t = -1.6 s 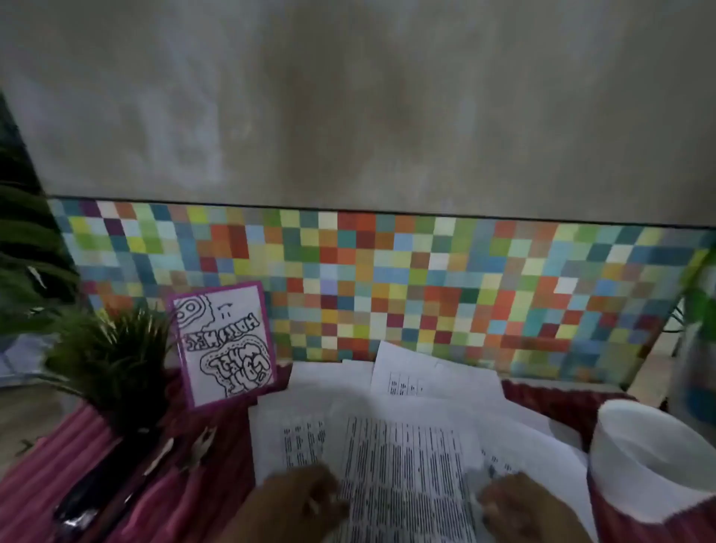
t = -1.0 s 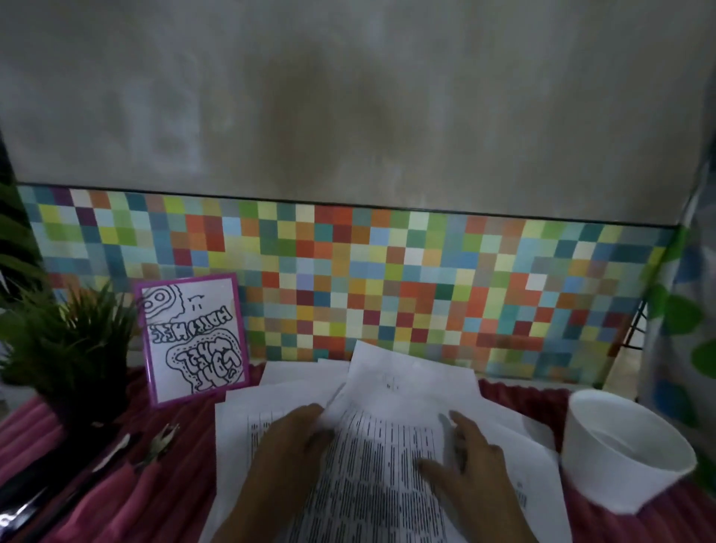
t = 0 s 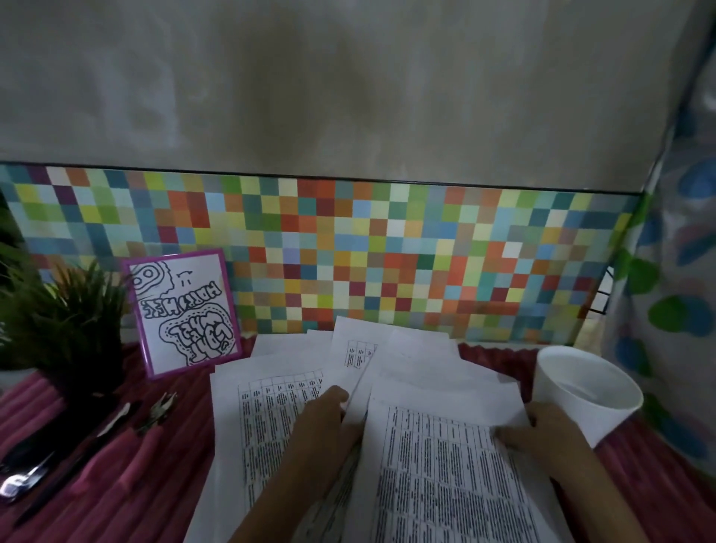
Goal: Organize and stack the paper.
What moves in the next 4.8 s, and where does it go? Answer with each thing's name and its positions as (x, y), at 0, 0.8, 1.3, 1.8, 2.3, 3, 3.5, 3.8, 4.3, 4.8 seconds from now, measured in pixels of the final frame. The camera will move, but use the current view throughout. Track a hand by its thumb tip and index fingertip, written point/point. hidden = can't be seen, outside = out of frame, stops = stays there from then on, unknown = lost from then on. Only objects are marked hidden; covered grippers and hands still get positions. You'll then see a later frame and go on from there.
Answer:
stack of printed paper sheets: (442, 470) (435, 435) (444, 475) (427, 452) (441, 440) (433, 413) (442, 377) (462, 346) (496, 291) (395, 428)
left hand: (364, 412)/(356, 401) (384, 385)/(382, 388) (341, 414)/(326, 399) (358, 369)/(352, 356) (328, 381)/(337, 392) (338, 367)/(334, 369) (377, 367)/(371, 358) unknown
right hand: (494, 437)/(505, 438) (489, 387)/(507, 359) (490, 441)/(497, 431) (477, 410)/(475, 378) (494, 422)/(487, 396) (488, 417)/(478, 394) (494, 374)/(502, 341) unknown

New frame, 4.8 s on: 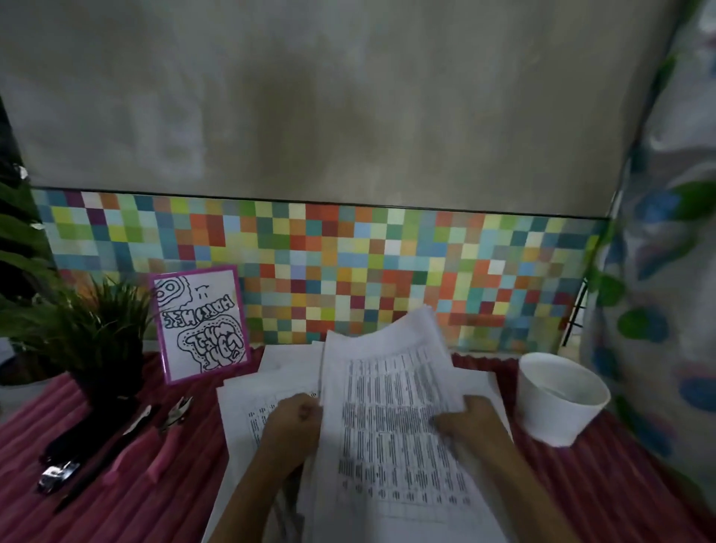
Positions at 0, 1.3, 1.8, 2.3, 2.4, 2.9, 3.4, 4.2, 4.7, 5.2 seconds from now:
stack of printed paper sheets: (394, 425) (426, 427) (429, 418) (431, 436) (426, 434) (425, 435) (436, 438) (435, 436) (419, 426) (430, 431)
left hand: (322, 399)/(320, 420) (280, 423)/(220, 400) (230, 367)/(225, 347) (238, 338)/(242, 319) (308, 346)/(310, 334) (381, 414)/(347, 374) (400, 401)/(394, 369) (321, 418)/(286, 398) (331, 370)/(330, 363) (360, 396)/(349, 391)
right hand: (433, 432)/(431, 419) (473, 427)/(478, 417) (477, 406)/(478, 394) (476, 426)/(468, 402) (472, 427)/(463, 408) (478, 403)/(469, 409) (461, 441)/(470, 418) (480, 429)/(476, 403) (462, 417)/(457, 388) (462, 411)/(468, 380)

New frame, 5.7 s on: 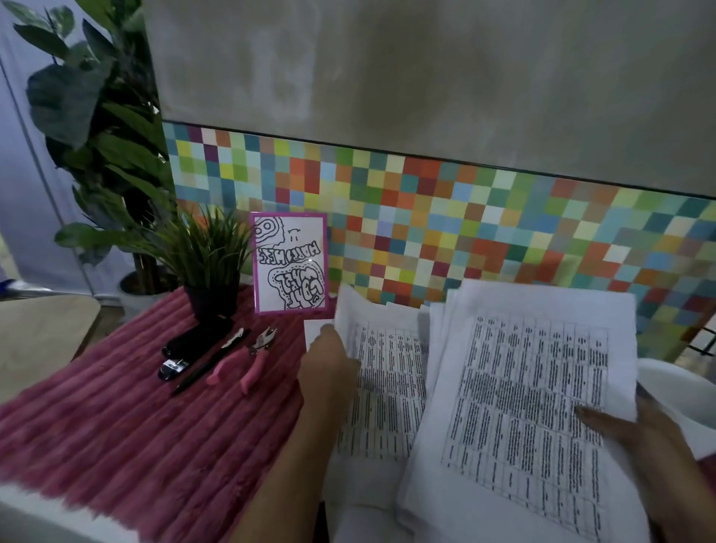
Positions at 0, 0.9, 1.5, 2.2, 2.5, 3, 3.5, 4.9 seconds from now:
stack of printed paper sheets: (528, 414) (526, 385) (532, 408) (507, 387) (514, 410) (623, 365) (617, 379) (464, 414)
left hand: (355, 356)/(334, 337) (417, 339)/(422, 354) (397, 382)/(356, 350) (446, 366)/(432, 339) (462, 368)/(463, 364) (422, 394)/(398, 359) (426, 403)/(390, 364) (431, 365)/(409, 352)
right hand: (569, 399)/(593, 364) (569, 402)/(561, 390) (572, 408)/(588, 377) (549, 394)/(563, 365) (546, 402)/(562, 362) (604, 400)/(560, 374) (576, 462)/(540, 419) (498, 417)/(522, 407)

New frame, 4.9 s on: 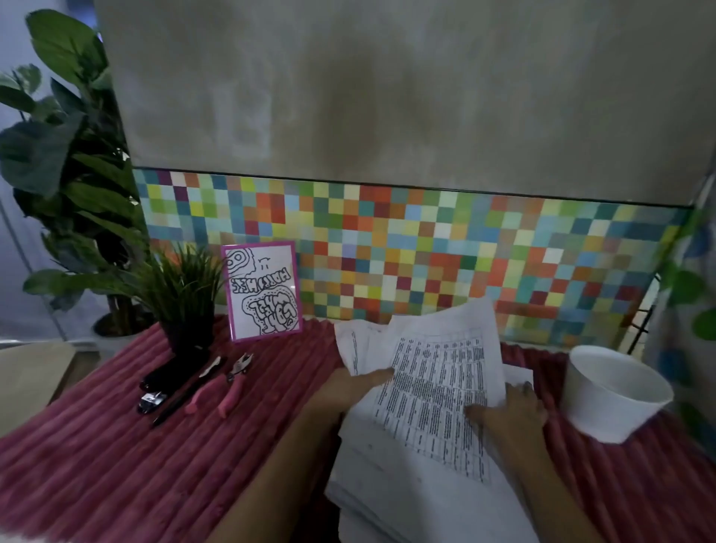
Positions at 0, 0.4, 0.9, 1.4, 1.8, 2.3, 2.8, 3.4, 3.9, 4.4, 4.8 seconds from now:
stack of printed paper sheets: (431, 414) (428, 399) (437, 439) (436, 440) (456, 305) (466, 298) (437, 312) (426, 322) (431, 320) (428, 319) (461, 296)
left hand: (397, 372)/(378, 362) (388, 385)/(383, 376) (402, 375)/(390, 390) (375, 357)/(369, 375) (393, 287)/(379, 249) (387, 286)/(348, 244) (396, 288)/(371, 263) (391, 325)/(381, 308) (380, 331)/(376, 323) (371, 318)/(365, 304) (391, 274)/(373, 250)
right hand: (461, 413)/(484, 402) (506, 370)/(502, 372) (474, 380)/(467, 382) (483, 389)/(483, 388) (501, 319)/(517, 278) (534, 301)/(554, 268) (500, 292)/(505, 276) (534, 206)/(521, 150) (522, 197)/(507, 165) (523, 245)/(542, 195) (528, 272)/(528, 249)

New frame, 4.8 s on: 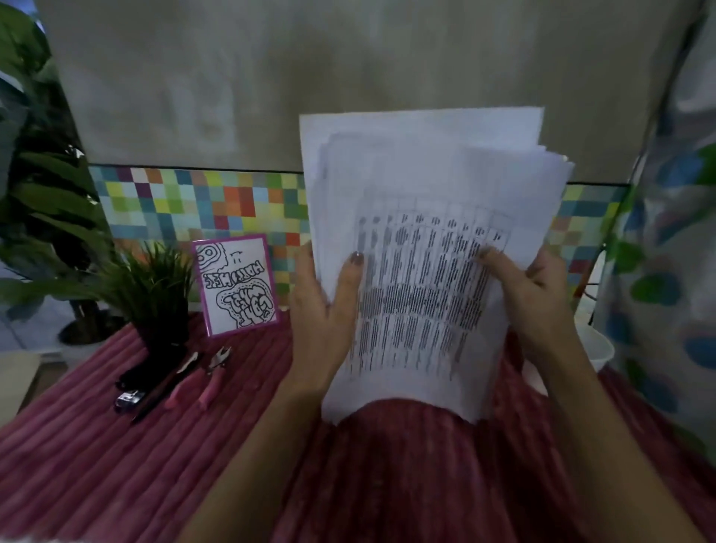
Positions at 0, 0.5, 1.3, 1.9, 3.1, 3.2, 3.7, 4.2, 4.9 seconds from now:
stack of printed paper sheets: (423, 274) (420, 303) (412, 306) (410, 299) (410, 309) (414, 309) (420, 315) (421, 313) (407, 300)
left hand: (357, 256)/(340, 236) (369, 258)/(358, 246) (361, 128)/(354, 146) (375, 299)/(362, 288) (363, 328)/(365, 319) (370, 330)/(369, 320) (347, 162)/(344, 157) (350, 150)/(352, 173) (343, 261)/(344, 252)
right hand: (482, 248)/(480, 228) (466, 306)/(467, 291) (462, 298)/(462, 288) (472, 319)/(462, 296) (478, 260)/(486, 214) (458, 319)/(455, 299) (461, 328)/(460, 305) (465, 305)/(463, 291) (461, 306)/(455, 293)

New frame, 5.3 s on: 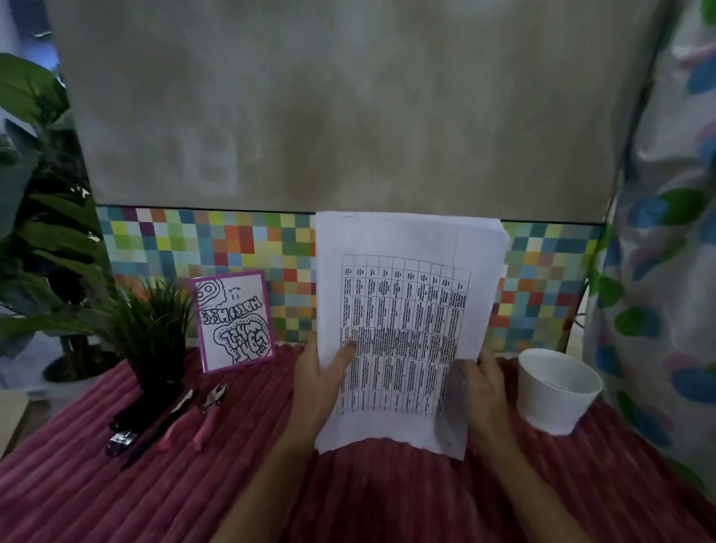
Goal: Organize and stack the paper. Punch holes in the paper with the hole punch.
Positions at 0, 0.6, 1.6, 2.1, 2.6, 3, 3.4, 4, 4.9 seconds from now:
stack of printed paper sheets: (403, 334) (402, 458) (392, 446) (392, 446) (392, 446) (392, 446) (392, 446) (390, 451) (390, 457)
pink-handled hole punch: (199, 416) (199, 416) (236, 351) (363, 331) (368, 300) (372, 325) (390, 329) (376, 341) (363, 336)
left hand: (354, 340)/(346, 320) (359, 435)/(339, 427) (240, 363)/(237, 344) (377, 346)/(371, 316) (373, 333)/(369, 310) (375, 353)/(377, 337) (351, 366)/(338, 360) (346, 371)/(343, 360) (351, 363)/(346, 374)
right hand: (463, 356)/(452, 327) (462, 456)/(448, 442) (362, 416)/(356, 394) (363, 377)/(373, 340) (404, 351)/(399, 310) (390, 310)/(377, 318) (406, 315)/(396, 319) (362, 342)/(363, 342) (355, 358)/(356, 355)

